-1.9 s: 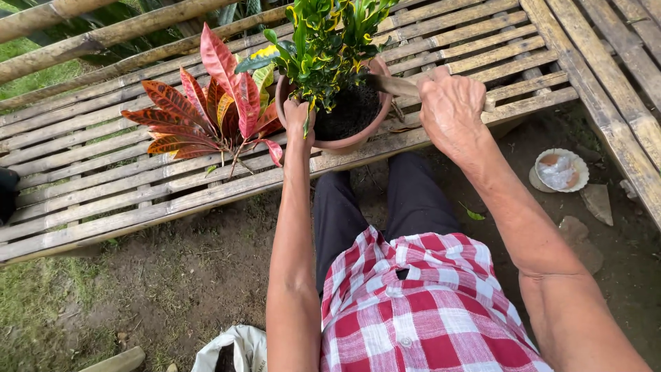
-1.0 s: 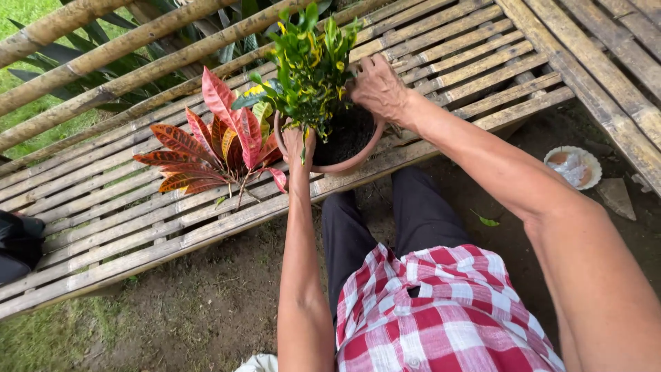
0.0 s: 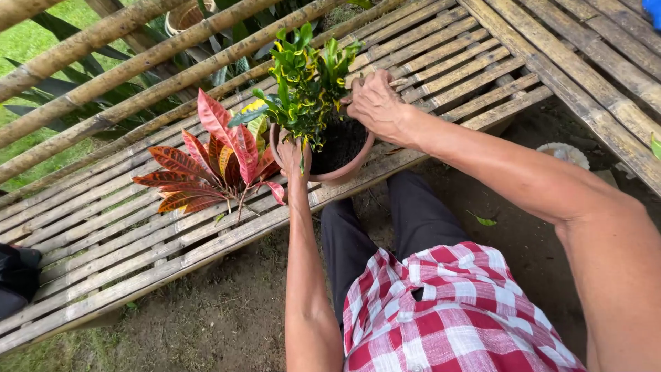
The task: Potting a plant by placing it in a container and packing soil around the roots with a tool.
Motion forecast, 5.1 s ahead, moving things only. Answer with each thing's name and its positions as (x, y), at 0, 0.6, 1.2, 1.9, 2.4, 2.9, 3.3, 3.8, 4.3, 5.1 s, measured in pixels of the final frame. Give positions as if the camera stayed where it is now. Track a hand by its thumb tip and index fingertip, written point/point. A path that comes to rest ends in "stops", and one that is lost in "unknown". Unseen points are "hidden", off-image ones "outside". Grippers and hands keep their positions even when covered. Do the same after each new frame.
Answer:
wooden-handled garden knife: hidden (395, 91) (401, 86) (399, 91) (374, 135) (366, 142) (360, 145) (378, 140) (362, 135) (351, 166)
green and yellow croton plant: (307, 85) (309, 80) (311, 88) (311, 97) (327, 92) (323, 81) (319, 83) (318, 104) (307, 107) (307, 113)
left hand: (300, 130)/(295, 123) (299, 133)/(297, 132) (295, 138)/(290, 133) (293, 136)/(286, 130) (306, 130)/(307, 128) (301, 136)/(299, 135) (300, 134)/(298, 134) (252, 141)/(270, 126) (247, 144)/(265, 128) (250, 144)/(270, 131)
right hand: (369, 106)/(382, 98) (366, 113)/(372, 111) (366, 121)/(372, 114) (367, 122)/(365, 117) (399, 127)/(406, 125) (383, 148)/(381, 140) (372, 147)/(381, 141) (394, 132)/(407, 121) (375, 136)/(392, 127) (362, 162)/(375, 154)

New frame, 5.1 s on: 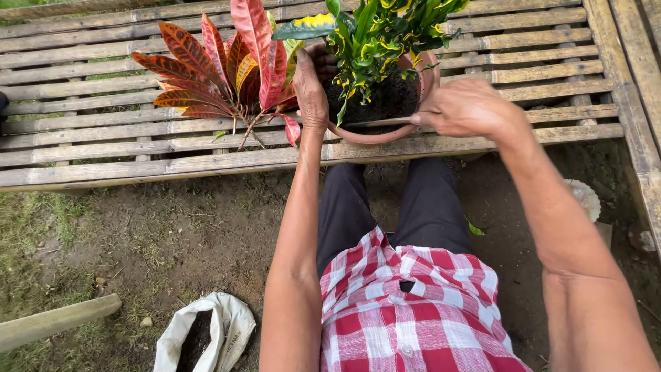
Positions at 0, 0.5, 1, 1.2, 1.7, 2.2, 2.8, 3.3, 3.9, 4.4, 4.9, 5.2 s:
wooden-handled garden knife: (401, 121) (414, 116) (442, 91) (428, 96) (423, 100) (405, 95) (411, 112) (400, 130) (382, 115) (368, 113) (358, 110) (385, 123)
green and yellow croton plant: (377, 41) (377, 32) (377, 28) (375, 24) (375, 30) (375, 26) (377, 34) (379, 33) (379, 34) (380, 37) (378, 32) (372, 37)
left hand: (300, 52)/(325, 47) (316, 53)/(321, 46) (323, 65)/(322, 53) (323, 70)/(324, 52) (326, 70)/(326, 54) (326, 62)/(326, 54) (328, 61)/(327, 55) (324, 58)/(327, 53) (317, 56)/(325, 54) (307, 57)/(320, 54) (300, 55)/(321, 52) (309, 53)/(317, 53)
right hand: (416, 122)/(432, 117) (430, 113)/(451, 113) (460, 101)/(468, 106) (447, 126)/(446, 108) (443, 124)/(440, 109) (418, 109)/(419, 108) (430, 125)/(430, 129) (428, 135)/(414, 127) (406, 131)/(392, 113) (392, 133)/(387, 104) (381, 131)/(377, 104) (420, 132)/(401, 115)

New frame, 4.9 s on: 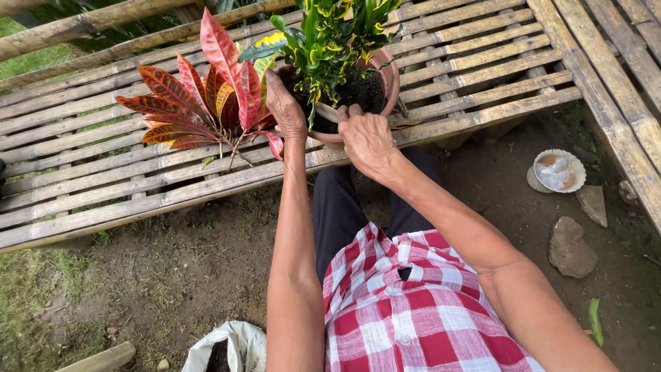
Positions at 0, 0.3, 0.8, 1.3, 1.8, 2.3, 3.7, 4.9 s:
wooden-handled garden knife: (330, 114) (357, 121) (384, 101) (378, 78) (383, 71) (378, 59) (378, 71) (364, 115)
left hand: (268, 73)/(289, 68) (277, 71)/(285, 70) (282, 69)/(286, 67) (285, 70)/(290, 73) (285, 69)/(290, 72) (277, 71)/(286, 73) (317, 104)/(312, 94) (280, 85)/(282, 70)
right hand: (355, 130)/(347, 106) (391, 124)/(370, 112) (411, 95)/(400, 92) (406, 97)/(410, 84) (406, 82)/(408, 76) (388, 58)/(399, 63) (385, 81)/(396, 73) (386, 114)/(382, 109)

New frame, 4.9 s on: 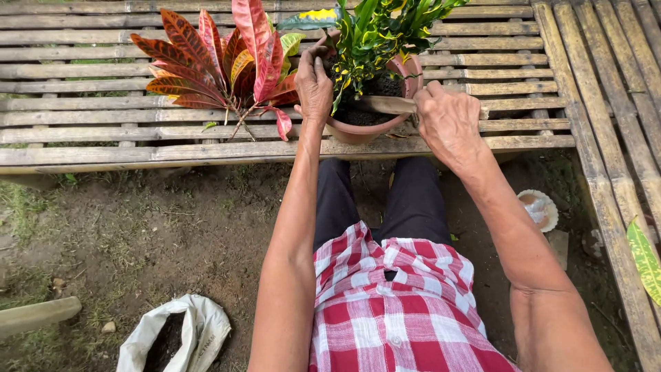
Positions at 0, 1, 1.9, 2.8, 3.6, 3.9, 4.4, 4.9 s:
wooden-handled garden knife: (401, 105) (392, 112) (445, 97) (416, 74) (416, 82) (419, 105) (422, 116) (431, 108)
green and yellow croton plant: (377, 39) (374, 37) (354, 46) (344, 45) (367, 49) (370, 56) (378, 48) (376, 47)
left hand: (317, 58)/(324, 44) (321, 62)/(325, 49) (327, 85)/(324, 75) (325, 107)/(321, 87) (338, 101)/(336, 76) (344, 107)/(341, 90) (350, 80)/(342, 64) (330, 76)/(330, 67)
right hand: (422, 110)/(419, 104) (423, 119)/(415, 115) (471, 100)/(466, 102) (429, 80)/(434, 78) (434, 98)/(439, 86) (444, 109)/(445, 107) (451, 116)/(454, 117) (448, 105)/(452, 103)

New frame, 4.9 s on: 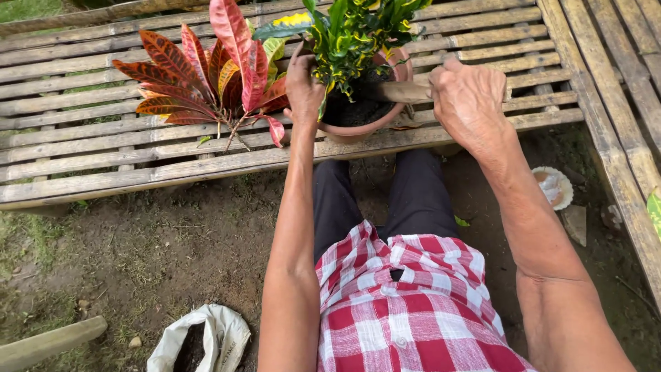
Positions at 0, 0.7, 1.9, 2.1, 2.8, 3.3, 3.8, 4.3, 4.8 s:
wooden-handled garden knife: (415, 93) (355, 111) (362, 111) (358, 120) (347, 129) (381, 107) (399, 81) (390, 78) (385, 79)
green and yellow croton plant: (357, 37) (364, 30) (355, 9) (350, 13) (354, 10) (351, 8) outside (360, 2) outside
left hand: (314, 69)/(313, 60) (294, 69)/(298, 58) (288, 66)/(290, 54) (287, 67)/(287, 53) (287, 66)/(289, 57) (290, 66)/(291, 56) (312, 68)/(306, 60) (309, 67)/(300, 50) (305, 65)/(299, 50)
right hand: (432, 89)/(436, 86) (377, 115)/(376, 114) (387, 112)/(395, 104) (384, 137)/(385, 123) (366, 141)/(364, 126) (409, 123)/(415, 107) (427, 93)/(422, 85) (406, 85)/(405, 72) (406, 87)/(400, 75)

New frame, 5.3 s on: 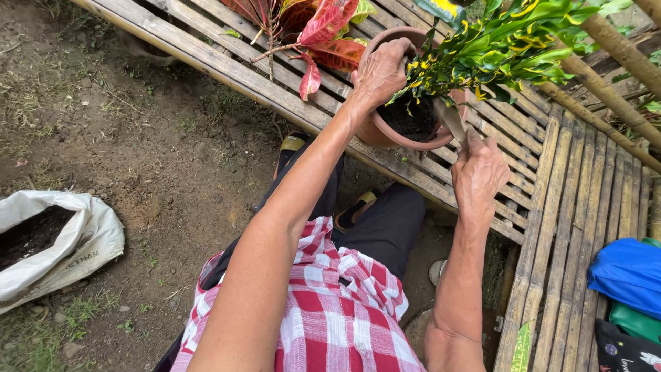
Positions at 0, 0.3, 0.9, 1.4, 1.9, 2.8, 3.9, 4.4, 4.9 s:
wooden-handled garden knife: (455, 125) (451, 119) (450, 116) (451, 113) (465, 145) (440, 133) (450, 140) (440, 136) (449, 144)
green and yellow croton plant: (487, 50) (487, 58) (486, 57) (485, 63) (482, 84) (478, 66) (457, 70) (477, 69) (476, 73)
left hand: (404, 59)/(411, 51) (407, 52)/(415, 46) (413, 56)/(419, 50) (412, 55)/(407, 60) (411, 65)/(418, 58) (404, 68)/(408, 56) (408, 117)/(403, 85) (404, 110)/(404, 82) (406, 110)/(412, 89)
right hand: (466, 145)/(470, 130) (461, 141)/(467, 125) (461, 136)/(466, 121) (462, 134)/(468, 122) (486, 174)/(480, 160) (448, 160)/(453, 143) (450, 169)/(468, 144) (440, 155)/(460, 137) (456, 159)/(463, 158)

